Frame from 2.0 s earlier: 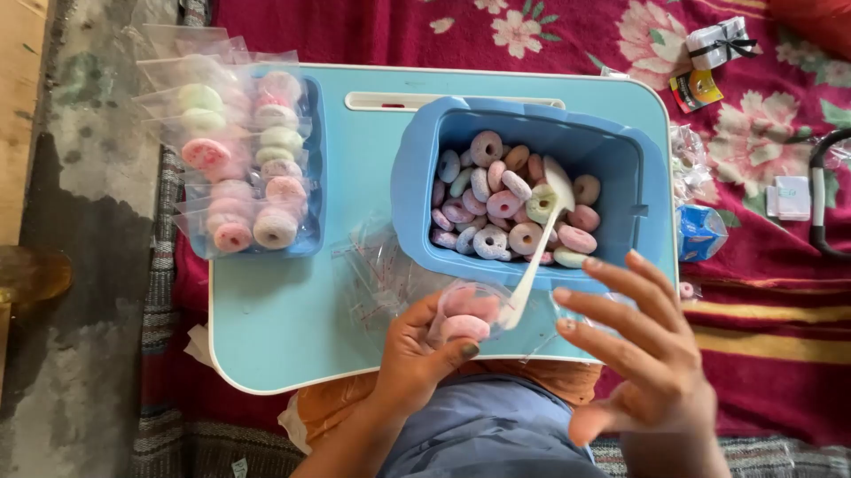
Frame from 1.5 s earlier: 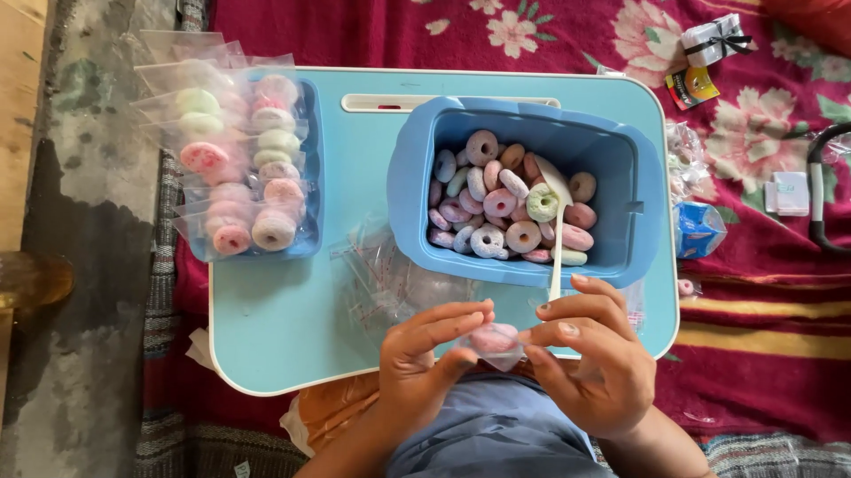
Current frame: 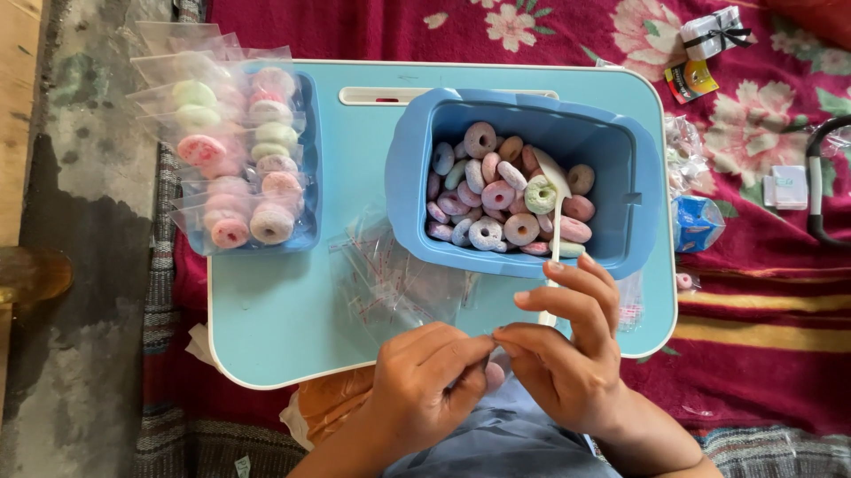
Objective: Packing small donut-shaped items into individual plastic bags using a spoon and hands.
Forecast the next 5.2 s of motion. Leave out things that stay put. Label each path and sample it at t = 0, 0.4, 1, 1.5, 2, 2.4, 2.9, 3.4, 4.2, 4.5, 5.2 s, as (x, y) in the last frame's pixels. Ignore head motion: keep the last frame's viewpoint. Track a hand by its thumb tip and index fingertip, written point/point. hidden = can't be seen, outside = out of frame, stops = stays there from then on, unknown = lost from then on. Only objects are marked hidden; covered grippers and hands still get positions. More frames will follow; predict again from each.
clear bag with pink donut: (493, 372) (539, 392) (394, 338) (461, 319) (444, 298) (429, 290) (436, 295) (416, 294) (478, 330) (480, 347) (491, 359)
blue tub of donuts: (524, 185) (524, 185) (517, 188) (520, 150) stops
thin plastic peel strip: hidden hidden hidden hidden (540, 335) (547, 325) (521, 363) (507, 344) hidden hidden hidden
left hand: (496, 359)/(493, 349) (523, 391)/(532, 380) (353, 327)/(359, 320) (436, 314)/(444, 310) (418, 311)/(424, 303) (404, 305)/(407, 292) (409, 310)/(410, 304) (389, 313)/(389, 306) (456, 329)/(460, 324) (457, 328)/(459, 323) (447, 348)/(471, 353)
right hand: (511, 335)/(501, 338) (612, 368)/(580, 352) (562, 312)/(569, 330) (531, 279)/(530, 270) (555, 366)/(556, 341) (530, 335)/(540, 283) (529, 405)/(514, 339) (659, 435)/(673, 432) (498, 322)/(499, 323) (507, 318)/(504, 314) (521, 335)/(517, 346)

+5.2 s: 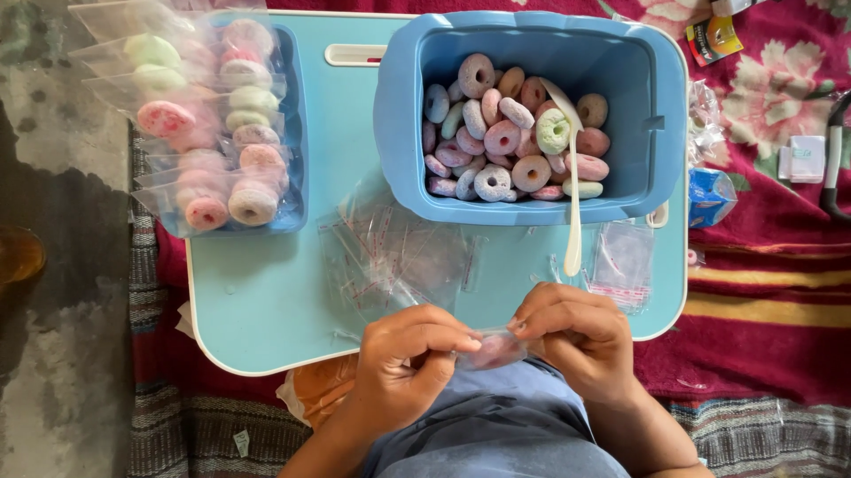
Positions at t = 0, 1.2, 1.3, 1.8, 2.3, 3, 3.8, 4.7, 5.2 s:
clear bag with pink donut: (493, 349) (488, 339) (481, 341) (170, 110) (186, 129) (176, 140) stops
small clear plastic bag: hidden hidden hidden hidden hidden hidden hidden (459, 290) (471, 313)
left hand: (447, 341)/(473, 349) (478, 348)/(471, 346) (465, 344)/(462, 348) (132, 88)/(118, 82) (147, 100)/(136, 95) (219, 224)/(232, 228) (343, 279)/(364, 252) (451, 295)/(458, 298) (459, 310)/(461, 299)
right hand: (526, 326)/(522, 340) (489, 347)/(493, 340) (489, 347)/(498, 329) (522, 336)/(518, 322) (515, 330)/(509, 317) (513, 309)/(498, 313) (432, 326)/(443, 286) (479, 304)/(488, 285) (476, 326)/(492, 326)

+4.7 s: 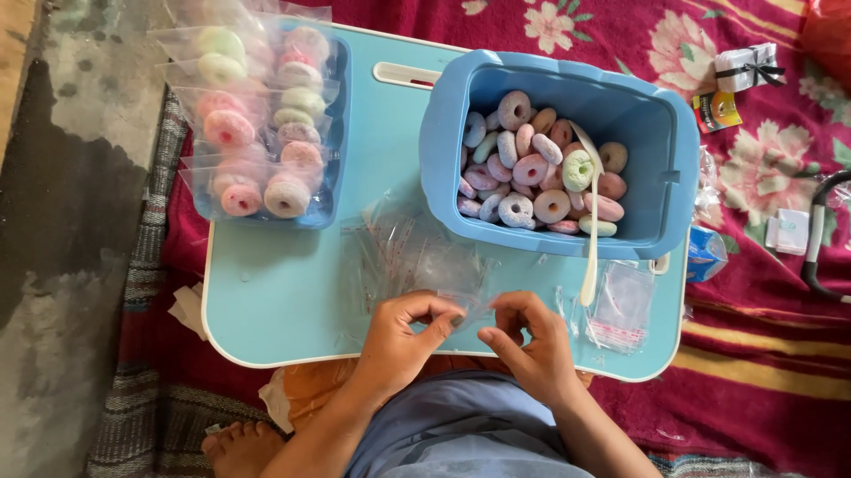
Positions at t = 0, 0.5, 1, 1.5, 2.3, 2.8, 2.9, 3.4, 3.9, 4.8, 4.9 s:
white plastic spoon: (594, 206) (594, 206) (594, 206) (594, 206) (594, 206) (593, 210) (596, 213) (648, 218) (666, 226) (662, 216) (654, 220)
small clear plastic bag: (465, 311) (476, 334) (466, 357) (464, 352) (470, 336) (460, 324) (460, 324) (458, 321) (460, 318) (445, 315) (450, 316)
left hand: (458, 314)/(464, 318) (465, 330)/(469, 319) (469, 337)/(490, 318) (452, 349)/(488, 331) (469, 333)/(471, 330) (443, 315)/(454, 320) (443, 316)/(453, 322) (443, 315)/(454, 322) (446, 314)/(458, 322) (431, 312)/(443, 319) (436, 314)/(448, 320)
right hand: (483, 327)/(492, 310) (479, 347)/(495, 349) (478, 377)/(483, 341) (480, 353)/(487, 331) (479, 349)/(487, 349) (567, 274)/(574, 253) (592, 270)/(579, 261) (673, 251)/(655, 252) (742, 312)/(732, 311) (738, 260)/(733, 259) (736, 270)/(737, 267)

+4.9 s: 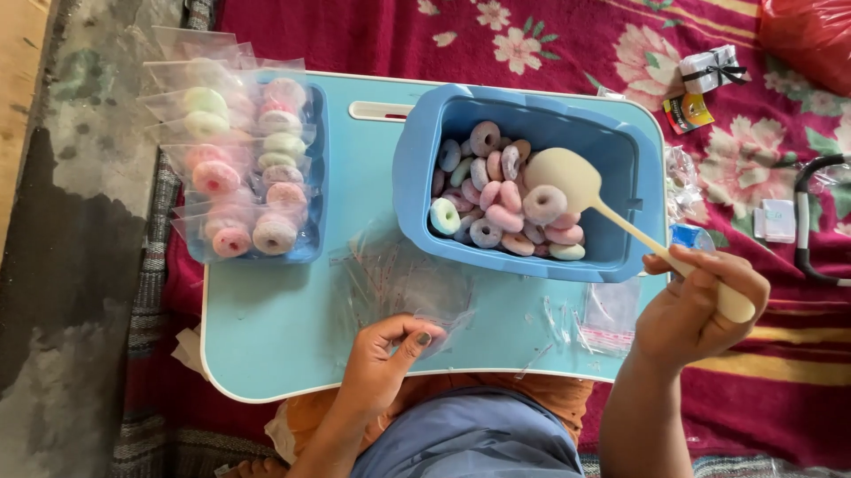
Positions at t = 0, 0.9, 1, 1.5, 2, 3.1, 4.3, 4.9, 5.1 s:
white plastic spoon: (622, 223) (624, 238) (633, 246) (631, 261) (639, 261) (631, 301) (577, 353) (573, 362) (557, 362)
small clear plastic bag: (441, 332) (442, 332) (443, 334) (443, 336) (445, 338) (458, 337) (471, 351) (471, 361) (472, 365)
pink donut: hidden hidden hidden (547, 231) (541, 242) (532, 276) (476, 320) (475, 331) (471, 341)
left hand: (427, 331)/(441, 336) (429, 332)/(442, 337) (430, 332)/(443, 339) (432, 334)/(445, 339) (435, 338)/(447, 342) (446, 335)/(451, 329) (453, 342)/(468, 335) (463, 348)/(479, 336) (458, 352)/(474, 338)
right hand: (708, 263)/(708, 261) (698, 272)/(708, 266) (715, 285)/(728, 270) (713, 292)/(717, 281) (738, 294)/(757, 279) (773, 314)/(779, 306) (682, 422)/(723, 419) (662, 443)/(703, 456) (639, 460)/(657, 464)

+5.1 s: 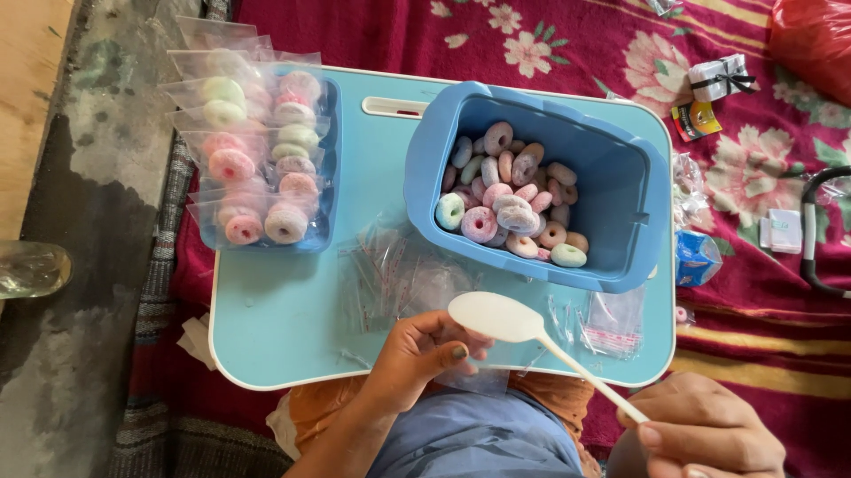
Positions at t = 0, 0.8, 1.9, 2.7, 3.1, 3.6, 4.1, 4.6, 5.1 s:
white plastic spoon: (565, 357) (543, 361) (604, 233) (615, 229) stops
small clear plastic bag: (477, 361) (469, 318) (454, 324) (486, 343) (489, 358) (482, 368) (478, 365) (451, 353) (456, 328)
pink donut: (476, 339) (465, 340) (456, 335) (483, 350) (487, 370) (482, 378) (465, 371) (447, 365) (450, 340)
thin plastic peel strip: hidden hidden hidden hidden hidden hidden hidden (638, 369) (598, 373)
left hand: (465, 347)/(480, 336) (456, 334)/(467, 304) (436, 318)/(442, 297) (465, 334)/(483, 324) (469, 337)/(474, 333) (481, 351)/(485, 342) (471, 350)/(466, 366) (430, 344)/(435, 342) (426, 331)/(432, 334)
right hand: (644, 458)/(662, 461) (629, 461)/(626, 428) (610, 268)/(619, 235) (507, 347)/(533, 314) (521, 344)/(535, 309) (497, 334)/(486, 331) (495, 333)/(488, 348) (723, 366)/(694, 378) (520, 362)/(517, 359)

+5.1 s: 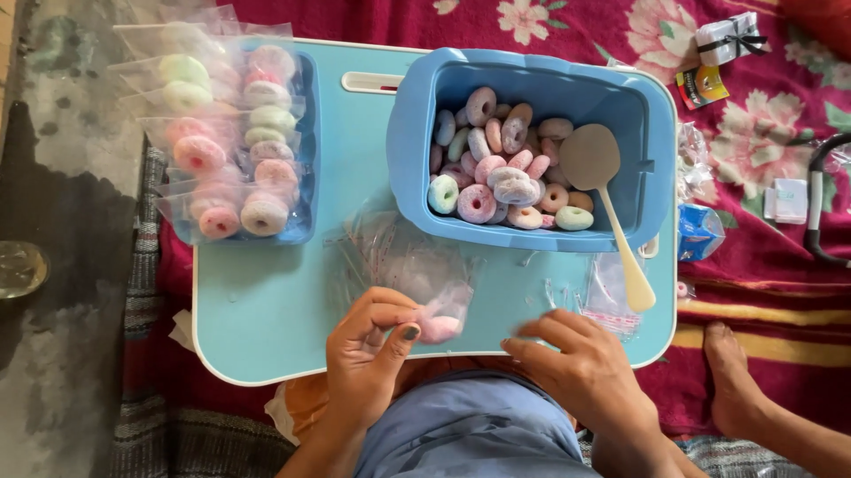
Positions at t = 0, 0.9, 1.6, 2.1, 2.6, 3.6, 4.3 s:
small clear plastic bag: (441, 319) (454, 320) (474, 323) (475, 323) (456, 311) (416, 298) (493, 334)
pink donut: (439, 328) (451, 329) (470, 332) (471, 331) (453, 320) (416, 309) (487, 341)
thin plastic peel strip: (589, 363) (522, 370) (503, 366) (517, 329) (541, 358) hidden hidden
left hand: (410, 323)/(416, 326) (425, 323)/(433, 323) (445, 323)/(454, 322) (447, 322)/(454, 322) (428, 314)/(434, 314) (386, 302)/(390, 300) (469, 332)/(474, 330)
right hand: (511, 349)/(508, 346) (541, 373)/(539, 384) (524, 359)/(527, 345) (548, 369)/(545, 360) (536, 381)/(539, 379) (492, 352)/(474, 349) (522, 342)/(512, 316)

